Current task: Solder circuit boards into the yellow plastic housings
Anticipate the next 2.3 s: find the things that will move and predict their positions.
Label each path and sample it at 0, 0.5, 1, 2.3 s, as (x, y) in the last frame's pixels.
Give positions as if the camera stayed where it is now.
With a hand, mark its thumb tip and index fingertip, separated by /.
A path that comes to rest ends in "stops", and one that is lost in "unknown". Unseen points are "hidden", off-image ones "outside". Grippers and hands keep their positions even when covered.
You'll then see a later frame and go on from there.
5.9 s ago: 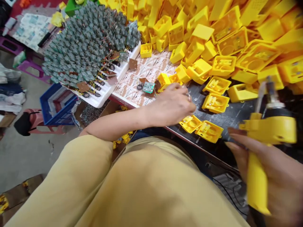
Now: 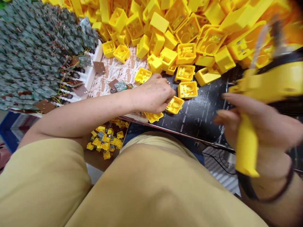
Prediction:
yellow soldering gun: hidden hidden (220, 111) (211, 102)
yellow plastic housing: (154, 116) (157, 113) (169, 103) (169, 103)
yellow plastic housing: (187, 90) (185, 105) (182, 119) (182, 119)
left hand: (165, 101)/(163, 105) (151, 127)/(150, 125) (131, 87)/(132, 86) (139, 109)/(137, 106)

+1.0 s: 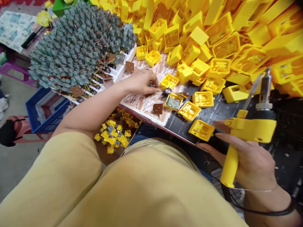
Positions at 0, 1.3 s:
yellow soldering gun: (249, 129) (242, 118)
left hand: (154, 88)/(154, 88) (158, 111)/(156, 108)
right hand: (198, 141)/(210, 131) (187, 135)/(205, 124)

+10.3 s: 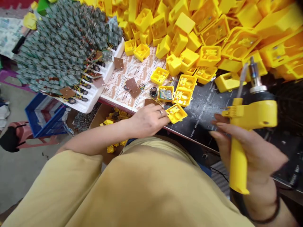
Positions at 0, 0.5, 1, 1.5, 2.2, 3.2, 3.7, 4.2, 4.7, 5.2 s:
yellow soldering gun: (249, 115) (208, 101) (219, 96) (226, 103) (191, 100) hidden hidden (183, 130) (206, 131) (208, 128)
yellow plastic housing: (176, 113) (178, 113) (184, 113) (180, 115) stops
yellow plastic housing: (160, 76) (155, 76) (156, 115) (145, 118) (157, 113) stops
small wired circuit board: (135, 91) (135, 91) (135, 91) (135, 91) (142, 91) (172, 104) stops
left hand: (167, 122)/(164, 122) (154, 81)/(159, 66) (146, 116)/(156, 122) (150, 128)/(151, 113) (147, 89)/(148, 88) (152, 106)/(153, 107) (151, 106)/(154, 106) (151, 105)/(152, 106) (151, 104)/(153, 107) (151, 106)/(154, 109)
right hand: (198, 130)/(209, 120) (175, 120)/(184, 109) (183, 121)/(195, 105) (176, 124)/(192, 109) (162, 119)/(164, 110) unknown

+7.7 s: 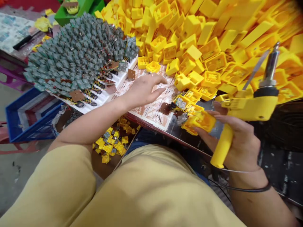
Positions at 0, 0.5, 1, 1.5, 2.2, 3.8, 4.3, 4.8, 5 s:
yellow soldering gun: (249, 108) (187, 97) (193, 103) (200, 110) (206, 101) hidden hidden hidden (221, 141)
yellow housing with circuit board: (181, 103) (192, 107) (204, 112) (218, 117) stops
yellow plastic housing: (203, 120) (212, 116) (226, 131) (239, 145) stops
yellow plastic housing: (173, 67) (170, 73) (163, 117) (173, 120) stops
small brown wired circuit board: (142, 94) (142, 94) (142, 94) (142, 94) (171, 115) hidden hidden hidden hidden
left hand: (166, 91)/(168, 85) (170, 78)/(171, 70) (158, 122)/(165, 111) (161, 112)/(156, 97) (161, 118)/(168, 99) (166, 110)/(167, 112) (169, 110)/(166, 113) (169, 111)/(168, 114) (167, 110)/(169, 111)
right hand: (193, 128)/(208, 115) (172, 117)/(175, 108) unknown

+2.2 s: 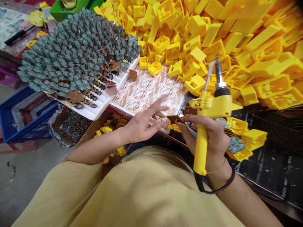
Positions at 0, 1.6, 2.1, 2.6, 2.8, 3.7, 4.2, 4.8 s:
yellow soldering gun: (212, 107) hidden hidden hidden (225, 147) (206, 148) (243, 147) (291, 146)
left hand: (164, 123)/(172, 103) (168, 113)/(169, 115) (171, 113)/(168, 116) (171, 114)/(170, 117) (170, 113)/(171, 113) (164, 120)/(162, 121) (164, 120)/(163, 121) (165, 120)/(168, 114)

